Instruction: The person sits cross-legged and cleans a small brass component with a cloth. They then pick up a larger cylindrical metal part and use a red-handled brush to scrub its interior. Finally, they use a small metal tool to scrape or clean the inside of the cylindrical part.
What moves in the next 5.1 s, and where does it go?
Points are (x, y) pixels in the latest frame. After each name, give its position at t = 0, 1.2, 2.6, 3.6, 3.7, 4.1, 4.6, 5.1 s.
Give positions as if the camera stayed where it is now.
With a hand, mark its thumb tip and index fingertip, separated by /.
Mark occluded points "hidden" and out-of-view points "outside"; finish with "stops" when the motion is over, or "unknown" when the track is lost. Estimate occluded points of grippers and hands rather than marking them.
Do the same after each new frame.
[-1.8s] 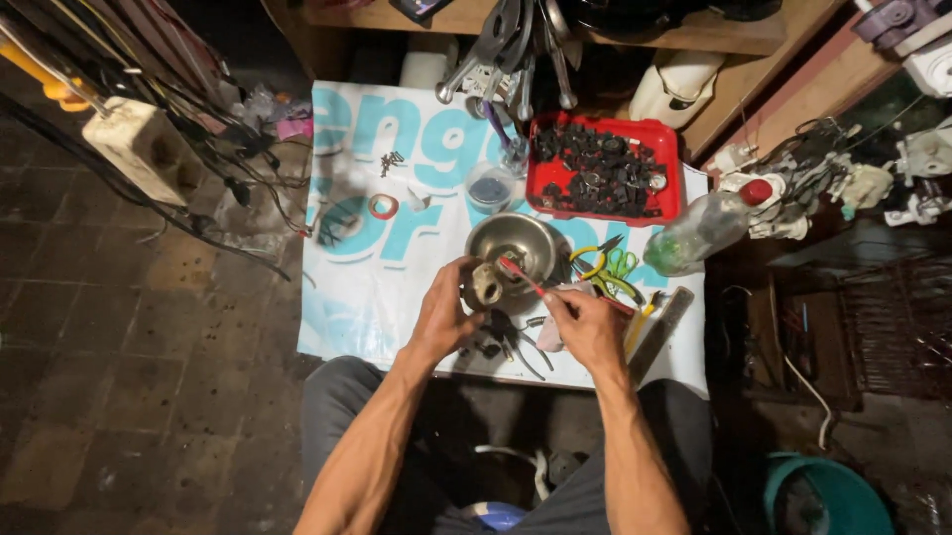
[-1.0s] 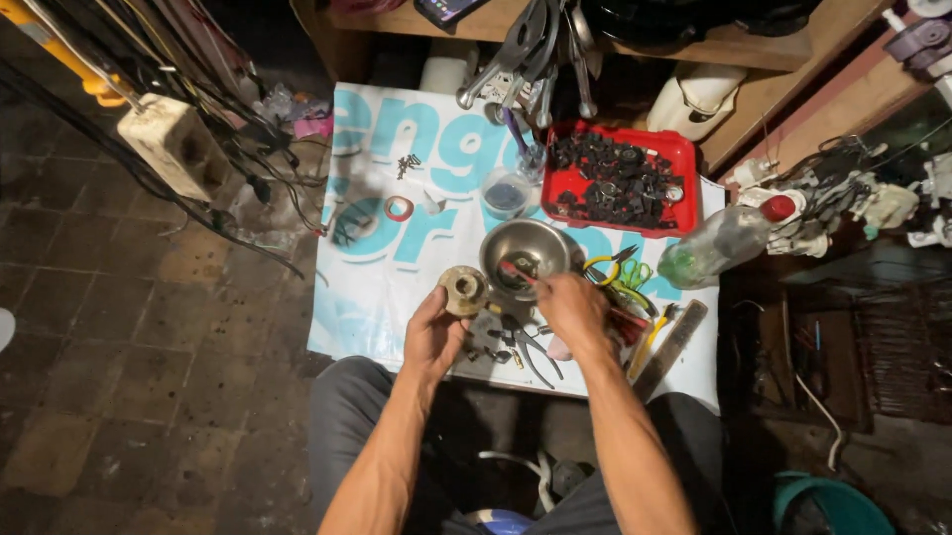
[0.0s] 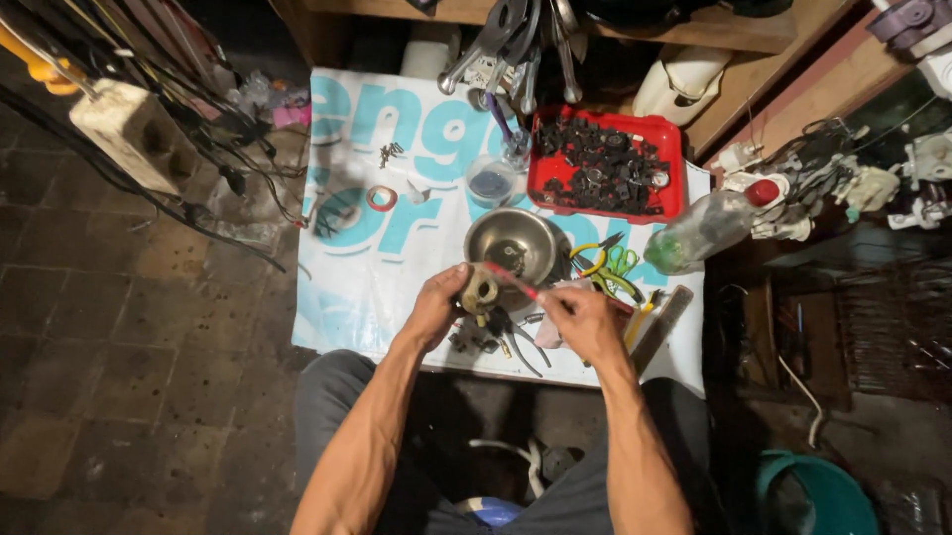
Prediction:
round brass-colored metal valve body: (479, 288) (473, 281) (464, 269) (491, 273) (485, 259) (492, 271) (466, 273) (465, 276)
red toothbrush: (525, 288) (520, 288) (523, 258) (534, 271) (538, 276) (530, 264) (536, 259) (525, 262)
left hand: (467, 265)/(482, 270) (494, 299)/(486, 273) (476, 275)/(462, 260) (494, 261)/(491, 265) (492, 249)/(490, 251) (494, 259)/(490, 265) (449, 275)/(455, 261) (457, 278)/(456, 262)
right hand: (540, 300)/(539, 298) (533, 295)/(531, 294) (532, 275)/(535, 283) (562, 275)/(559, 276) (558, 297)/(565, 296) (548, 258)/(549, 265) (553, 276)/(555, 278) (541, 275)/(535, 273)

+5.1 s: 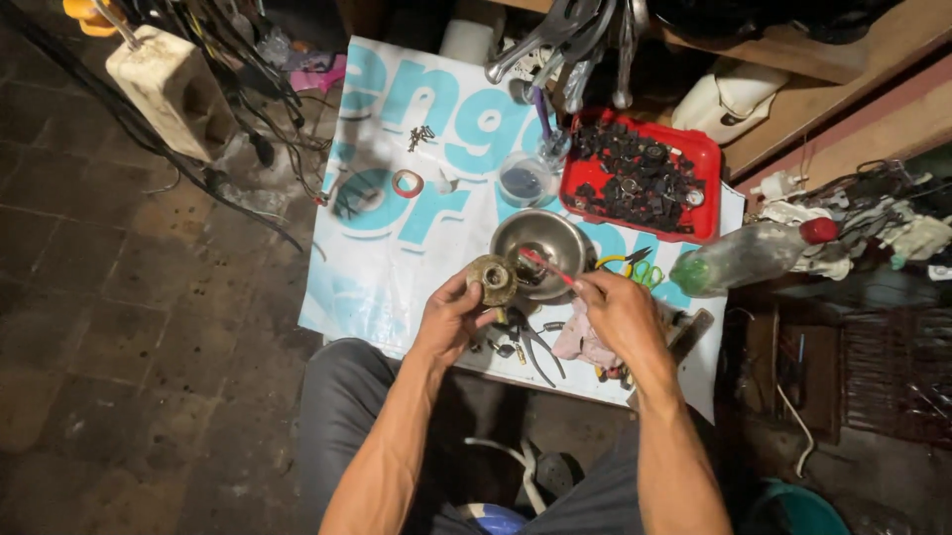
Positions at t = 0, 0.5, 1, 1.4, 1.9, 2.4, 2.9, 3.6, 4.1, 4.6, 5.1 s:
round brass-colored metal valve body: (492, 279) (503, 266) (508, 277) (501, 269) (502, 283) (479, 276) (540, 253) (438, 319) (432, 337) stops
red toothbrush: (559, 273) (537, 287) (547, 274) (557, 290) (538, 295) (561, 291) (581, 295) (570, 279) stops
pink cloth: (580, 339) (580, 339) (580, 339) (580, 339) (580, 339) (580, 339) (580, 339) (588, 334) (668, 298) (649, 279) (649, 279)
left hand: (486, 280)/(484, 263) (510, 273)/(497, 245) (506, 265)/(500, 255) (502, 268)/(490, 246) (497, 282)/(488, 264) (485, 286)/(469, 257) (527, 262)/(537, 251) (433, 328)/(428, 312) (422, 345)/(423, 331) (423, 350)/(421, 328) (425, 353)/(424, 331)
right hand: (576, 289)/(569, 285) (552, 317)/(557, 318) (581, 286)/(574, 286) (571, 302)/(569, 312) (548, 326)/(545, 314) (574, 310)/(571, 300) (599, 321)/(604, 307) (578, 352)/(600, 327) (696, 304)/(699, 296) (600, 327)/(589, 313) (586, 298)/(602, 288)

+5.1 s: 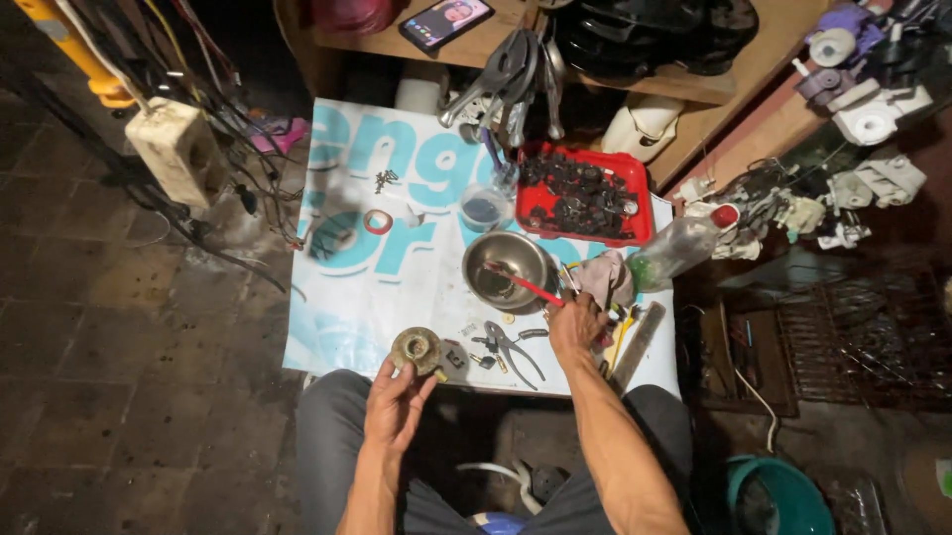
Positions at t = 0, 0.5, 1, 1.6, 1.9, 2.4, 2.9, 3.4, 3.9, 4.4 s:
round brass-colored metal valve body: (416, 351) (417, 353) (417, 356) (416, 352) (440, 366) (440, 372) (448, 376) (444, 371) stops
flat metal scraper blade: hidden hidden hidden (604, 323) (528, 401) (469, 386) (470, 380) (455, 377) (449, 375) (472, 368)
left hand: (411, 367)/(407, 349) (413, 370)/(411, 346) (410, 368)/(413, 351) (414, 365)/(416, 347) (437, 383)/(438, 357) (453, 388)/(436, 348) (463, 386)/(442, 345) (456, 379)/(431, 348) (452, 380)/(422, 360) (444, 371)/(424, 346)
right hand: (550, 304)/(563, 294) (556, 303)/(550, 296) (557, 292)/(551, 292) (606, 323)/(611, 313) (543, 390)/(533, 371) (471, 396)/(461, 377) (465, 396)/(452, 383) (459, 389)/(453, 371) (454, 391)/(452, 370) (477, 378)/(474, 362)

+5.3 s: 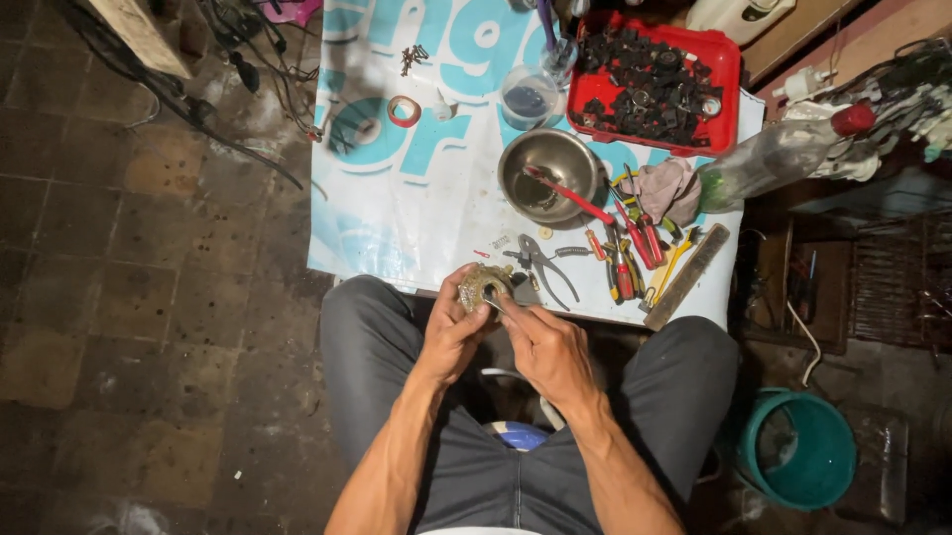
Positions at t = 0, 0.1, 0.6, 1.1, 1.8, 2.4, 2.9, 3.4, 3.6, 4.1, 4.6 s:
round brass-colored metal valve body: (483, 288) (485, 290) (463, 284) (475, 288) (482, 292) (482, 305) (482, 298) (467, 296) stops
flat metal scraper blade: (494, 305) (494, 303) (495, 298) (488, 296) (508, 295) (503, 298) (537, 283) (503, 314) (503, 315) (507, 315) (519, 306)
left hand: (486, 304)/(472, 264) (488, 306)/(474, 266) (474, 297)/(443, 264) (486, 305)/(456, 269) (470, 288)/(460, 271) (464, 287)/(478, 285) (478, 301)/(466, 271) (490, 326)/(444, 280) (493, 324)/(447, 282) (491, 321)/(451, 282) (484, 315)/(445, 277)
right hand: (504, 318)/(495, 300) (504, 315)/(498, 298) (503, 313)/(497, 295) (495, 311)/(492, 291) (513, 306)/(512, 286) (511, 313)/(506, 298) (538, 302)/(531, 294) (512, 331)/(509, 315) (509, 331)/(509, 313) (513, 331)/(514, 314) (524, 315)/(518, 305)

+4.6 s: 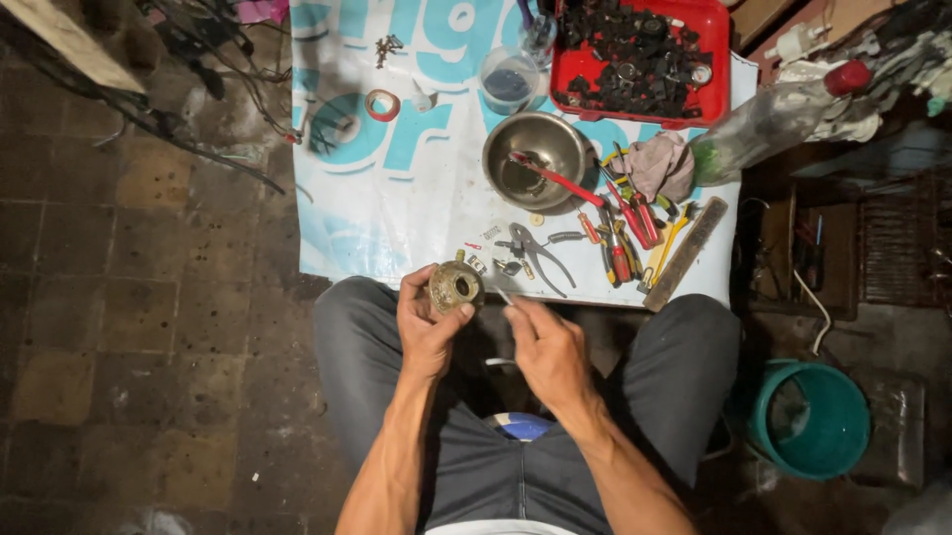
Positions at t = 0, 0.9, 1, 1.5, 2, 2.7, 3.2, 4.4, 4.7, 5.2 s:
left hand: (473, 309)/(432, 273) (477, 317)/(434, 282) (479, 317)/(437, 281) (445, 295)/(445, 258) (448, 302)/(450, 262) (449, 303)/(452, 263) (455, 302)/(453, 262) (450, 298)/(449, 261) (450, 299)/(450, 259) (455, 303)/(457, 264)
right hand: (511, 308)/(505, 298) (495, 318)/(497, 300) (498, 313)/(499, 297) (510, 313)/(502, 311) (503, 317)/(495, 313) (496, 319)/(492, 308) (513, 313)/(512, 306) (502, 320)/(498, 315) (504, 319)/(498, 314) (501, 319)/(498, 322)

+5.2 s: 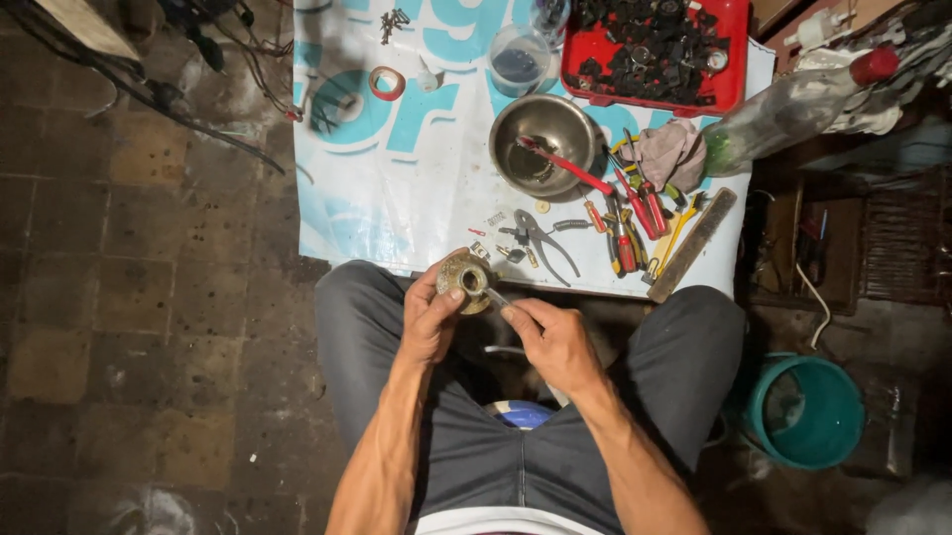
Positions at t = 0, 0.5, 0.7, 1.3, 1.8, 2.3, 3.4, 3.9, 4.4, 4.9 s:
round brass-colored metal valve body: (466, 282) (469, 283) (467, 283) (468, 279) (477, 287) (466, 282) (473, 294) (474, 305) stops
flat metal scraper blade: (498, 300) (508, 297) (504, 299) (502, 297) (506, 306) (503, 301) (539, 319) (544, 315) (513, 322) (513, 316)
left hand: (460, 291)/(462, 251) (457, 290)/(466, 248) (455, 290)/(461, 249) (462, 290)/(462, 249) (469, 297)/(479, 255) (457, 292)/(464, 250) (468, 317)/(454, 261) (453, 307)/(471, 278) (478, 315)/(482, 278) (504, 318)/(488, 280)
right hand: (507, 308)/(503, 312) (518, 308)/(510, 313) (515, 310)/(506, 307) (508, 312)/(509, 301) (521, 309)/(508, 324) (515, 310)/(505, 311) (555, 330)/(548, 339) (561, 332)/(550, 323) (531, 336)/(519, 340) (526, 331)/(519, 326)

